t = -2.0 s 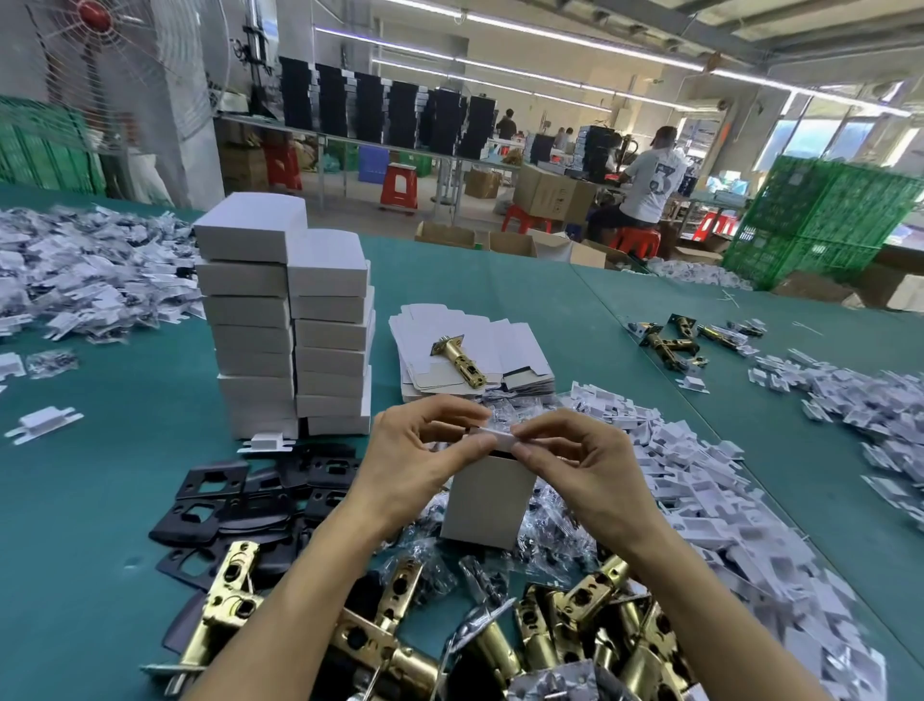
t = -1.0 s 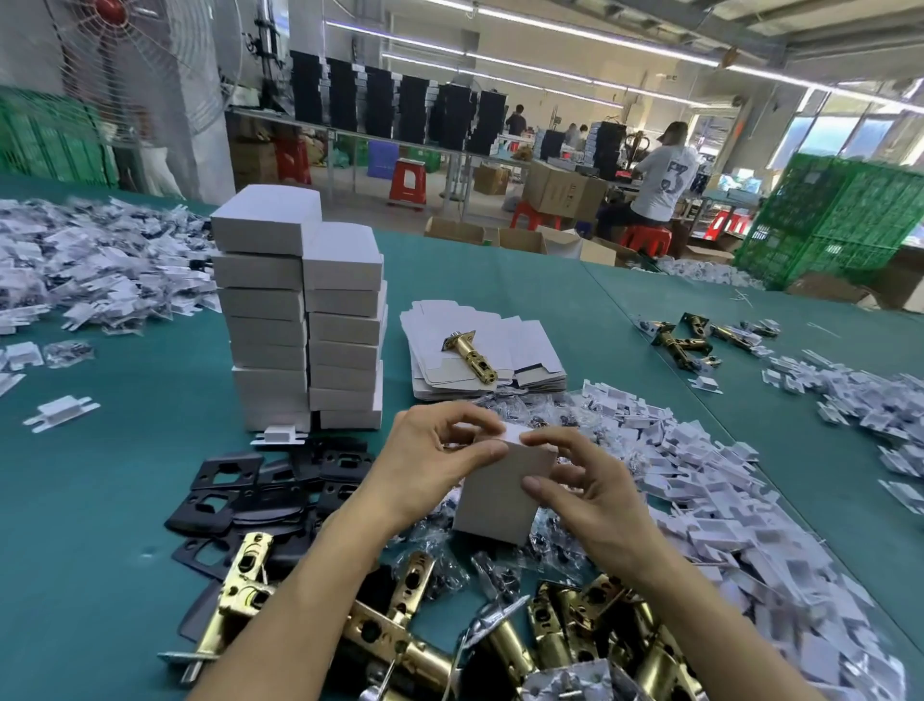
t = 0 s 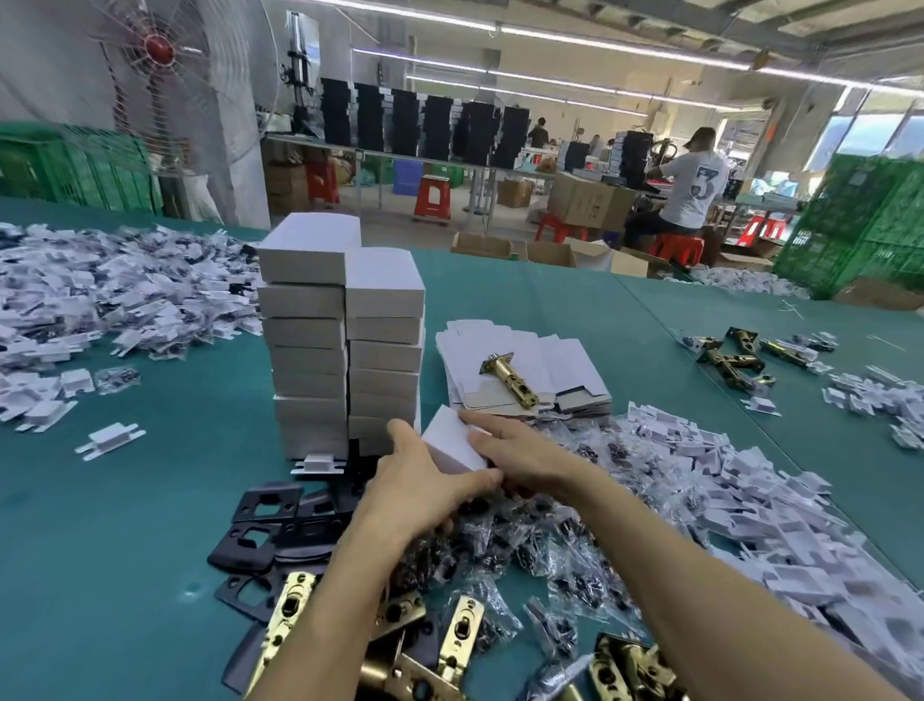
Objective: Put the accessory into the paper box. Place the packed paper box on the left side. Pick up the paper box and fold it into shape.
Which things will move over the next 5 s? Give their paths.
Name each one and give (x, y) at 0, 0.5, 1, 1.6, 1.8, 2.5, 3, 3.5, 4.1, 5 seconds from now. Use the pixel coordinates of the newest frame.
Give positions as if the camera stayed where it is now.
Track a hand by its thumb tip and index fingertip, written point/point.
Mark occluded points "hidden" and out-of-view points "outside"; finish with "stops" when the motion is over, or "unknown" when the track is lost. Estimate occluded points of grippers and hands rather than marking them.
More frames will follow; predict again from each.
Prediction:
white folding paper box: hidden hidden hidden hidden (481, 356) (564, 341) (548, 339) (534, 339) (588, 353) (574, 337)
flat white box blank: hidden hidden hidden hidden hidden hidden hidden (505, 337) (506, 353) (494, 357)
brass latch with faceplate: (510, 380) (497, 368) (495, 369) (495, 368) (495, 369) hidden hidden hidden (535, 369) (535, 369)
left hand: (504, 469)/(421, 448) (494, 470)/(420, 445) (456, 461)/(424, 451) (457, 464)/(426, 452) (458, 462)/(427, 451) (459, 449)/(440, 443) (495, 420)/(475, 384) (502, 373)/(500, 358) (478, 374)/(480, 311) (516, 394)/(495, 364)
right hand: (470, 429)/(460, 409) (473, 395)/(489, 391) (467, 399)/(496, 403) (471, 397)/(500, 402) (499, 388)/(494, 401) (517, 380)/(519, 374) (515, 400)/(519, 380) (528, 391)/(530, 400) (595, 384)/(573, 327) (573, 380)/(581, 385)

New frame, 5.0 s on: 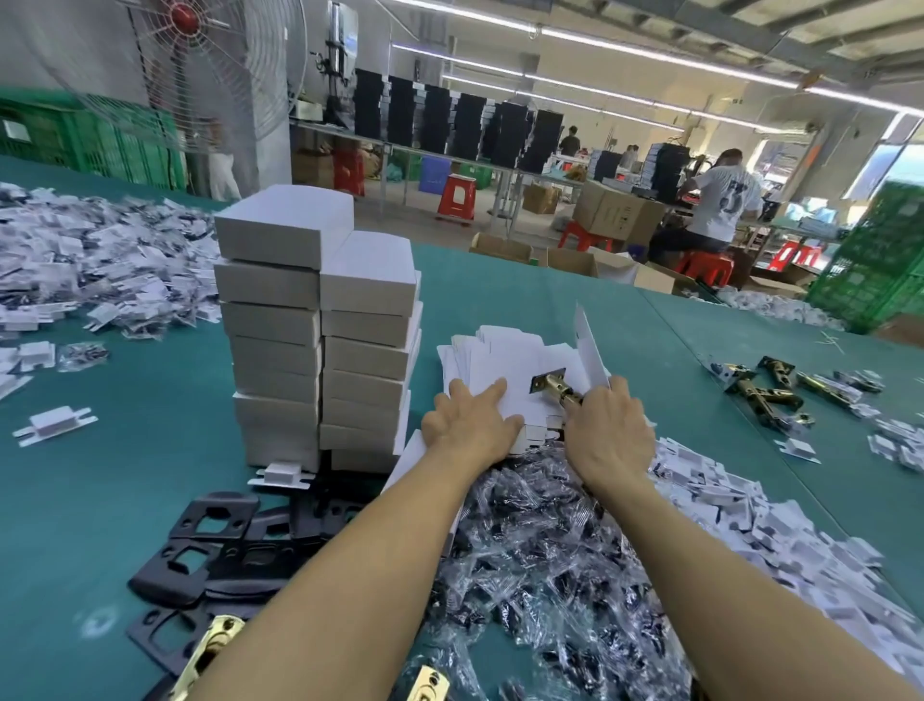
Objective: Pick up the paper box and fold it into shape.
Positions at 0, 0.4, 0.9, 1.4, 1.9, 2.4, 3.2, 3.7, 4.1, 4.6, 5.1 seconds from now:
white folding paper box: (591, 354) (532, 355) (608, 327) (693, 396) (620, 389) (613, 398) (674, 392) (480, 366) (528, 417) (544, 470) (511, 448)
flat white box blank: (498, 369) (479, 363) (479, 363) (479, 363) (479, 363) (479, 363) (479, 363) hidden hidden hidden hidden
left hand: (519, 412)/(499, 376) (520, 407)/(498, 394) (513, 403)/(493, 389) (515, 424)/(496, 397) (519, 428)/(502, 399) (542, 422)/(541, 394) (522, 394)/(538, 393) (594, 423)/(482, 348) (590, 534)/(473, 354) (579, 552)/(502, 377) (565, 513)/(503, 431)
right hand: (586, 403)/(595, 409) (531, 402)/(544, 412) (582, 392)/(596, 364) (675, 410)/(704, 396) (607, 420)/(620, 392) (599, 426)/(612, 395) (672, 412)/(691, 380) (513, 482)/(495, 445) (602, 456)/(568, 383) (554, 454)/(538, 452) (557, 480)/(570, 440)

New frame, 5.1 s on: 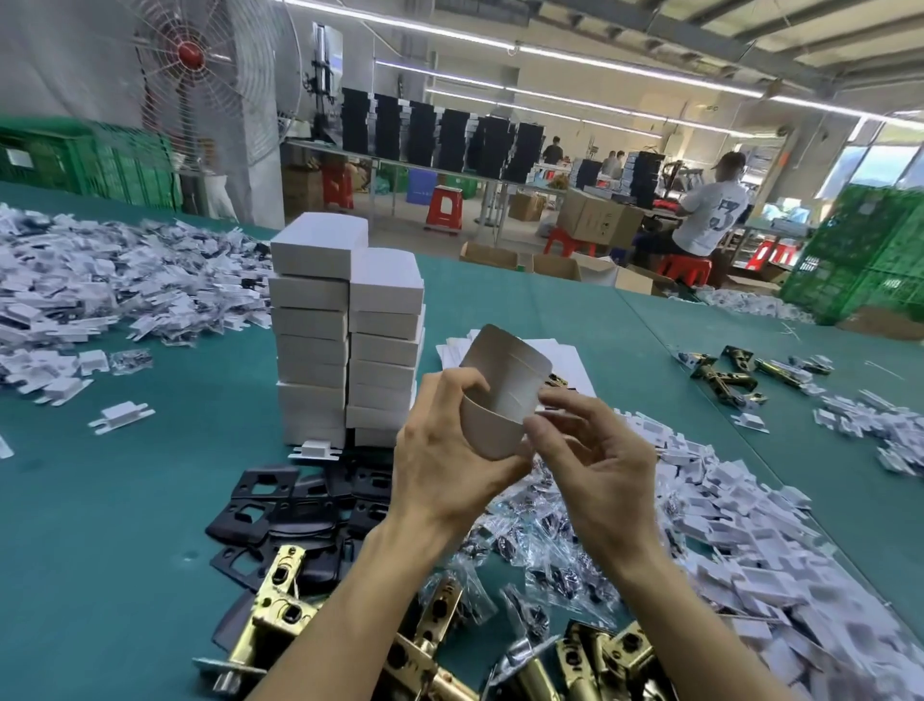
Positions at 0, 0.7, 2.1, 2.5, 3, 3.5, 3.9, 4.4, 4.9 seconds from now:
white folding paper box: (501, 402) (514, 421) (496, 442) (486, 434) (484, 441) (479, 439) (490, 441) (493, 490) (508, 462)
left hand: (541, 448)/(495, 391) (526, 467)/(494, 412) (522, 476)/(495, 370) (527, 453)/(490, 380) (535, 449)/(489, 389) (532, 442)/(481, 384) (538, 459)/(495, 399) (523, 421)/(517, 389) (535, 438)/(505, 375)
right hand: (533, 420)/(542, 393) (515, 434)/(527, 391) (511, 437)/(508, 424) (508, 449)/(498, 397) (513, 445)/(510, 420) (507, 433)/(505, 411) (495, 446)/(498, 421) (545, 422)/(530, 399) (573, 407)/(562, 383)

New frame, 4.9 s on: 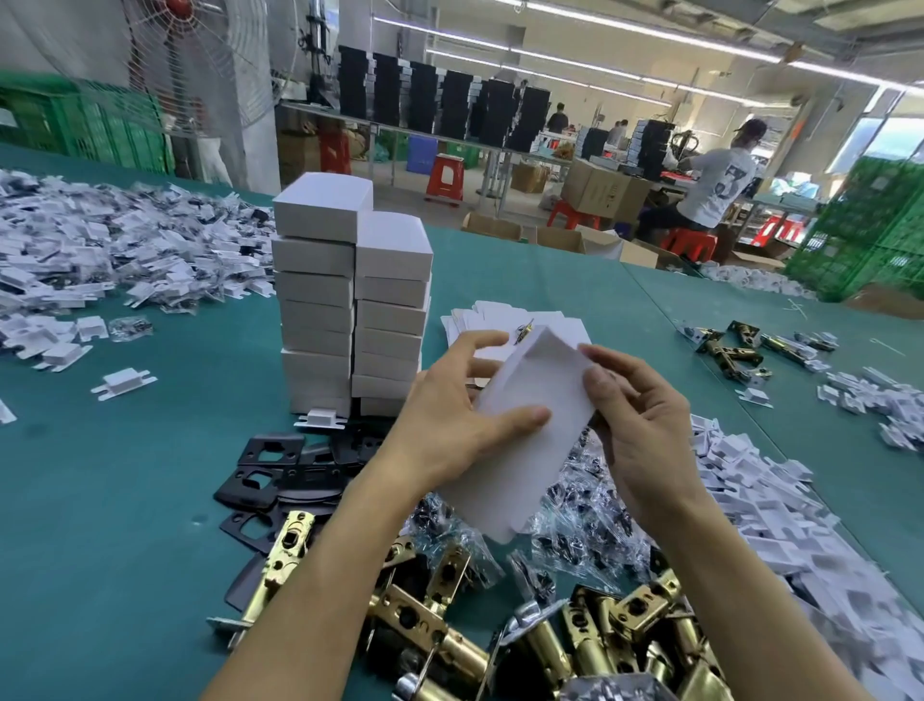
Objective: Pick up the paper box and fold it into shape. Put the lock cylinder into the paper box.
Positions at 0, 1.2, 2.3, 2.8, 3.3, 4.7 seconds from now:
white folding paper box: (520, 431) (503, 444) (445, 334) (429, 312) (503, 363) (443, 342)
brass lock cylinder: (399, 551) (399, 551) (384, 557) (387, 520) (586, 392) hidden
left hand: (547, 407)/(517, 343) (501, 358)/(517, 340) (508, 365)/(442, 299) (498, 339)/(423, 285) (537, 429)/(496, 335) (475, 366)/(469, 328)
right hand: (587, 376)/(576, 352) (553, 379)/(543, 365) (401, 555)/(371, 510) (404, 518)/(403, 498) (619, 367)/(626, 349) (532, 431)/(532, 448)

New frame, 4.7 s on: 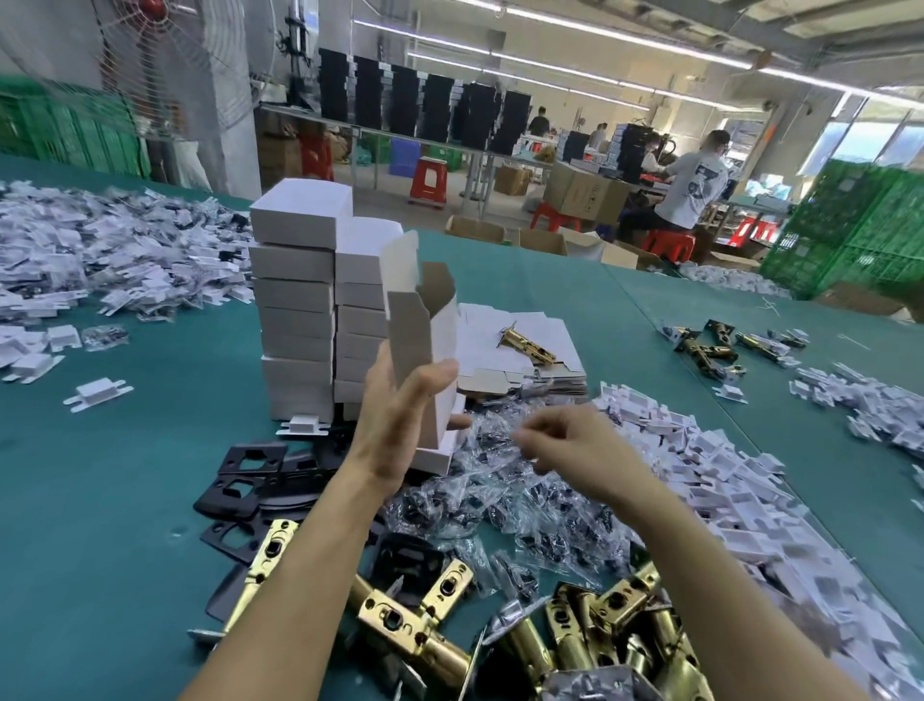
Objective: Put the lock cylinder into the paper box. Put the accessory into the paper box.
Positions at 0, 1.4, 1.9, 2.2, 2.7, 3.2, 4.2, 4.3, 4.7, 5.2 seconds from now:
white folding paper box: (423, 347) (425, 315) (456, 332) (459, 362) (460, 366) (468, 365) (458, 357) (438, 333) (368, 298) (408, 307)
left hand: (454, 370)/(449, 332) (461, 356)/(441, 336) (490, 394)/(471, 368) (493, 428)/(473, 388) (498, 430)/(481, 395) (487, 425)/(468, 395) (470, 397)/(453, 371) (455, 377)/(437, 357) (394, 332)/(369, 328) (429, 349)/(409, 329)
right hand: (513, 432)/(513, 449) (668, 456)/(646, 448) (682, 490)/(683, 483) (674, 476)/(669, 475) (679, 482)/(667, 443) (593, 349)/(608, 353) (531, 308)/(532, 342) (533, 322)/(536, 360) (365, 488)/(354, 460) (401, 451)/(383, 445)

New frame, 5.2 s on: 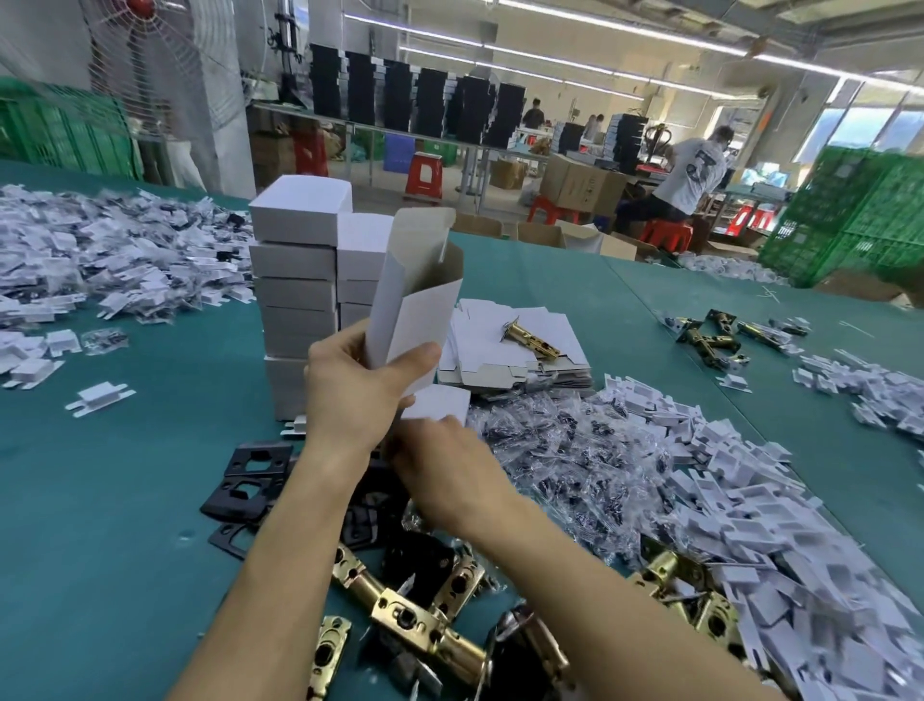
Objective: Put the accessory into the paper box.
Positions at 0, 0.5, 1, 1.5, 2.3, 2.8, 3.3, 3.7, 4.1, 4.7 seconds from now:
white folding paper box: (413, 304) (424, 304) (420, 301) (468, 343) (474, 361) (447, 349) (469, 357) (480, 360) (489, 376) (497, 380)
black strike plate: hidden hidden (432, 439) (577, 277) (494, 340) hidden hidden hidden hidden hidden
small clear bag of screws: hidden hidden hidden hidden hidden hidden (551, 499) (563, 306) (524, 348) (510, 341)
left hand: (435, 346)/(415, 326) (446, 346)/(423, 324) (443, 349)/(424, 324) (478, 393)/(466, 354) (490, 411)/(479, 374) (475, 379)/(454, 360) (487, 391)/(466, 359) (492, 406)/(477, 372) (504, 418)/(489, 377) (511, 421)/(502, 381)
right hand: (408, 449)/(390, 443) (374, 541)/(373, 493) (449, 438)/(437, 434) (598, 280)/(598, 253) (508, 333)/(478, 335) (550, 551)/(537, 502) (561, 495)/(527, 477) (584, 303)/(548, 273) (534, 313)/(504, 307) (514, 338)/(519, 322)

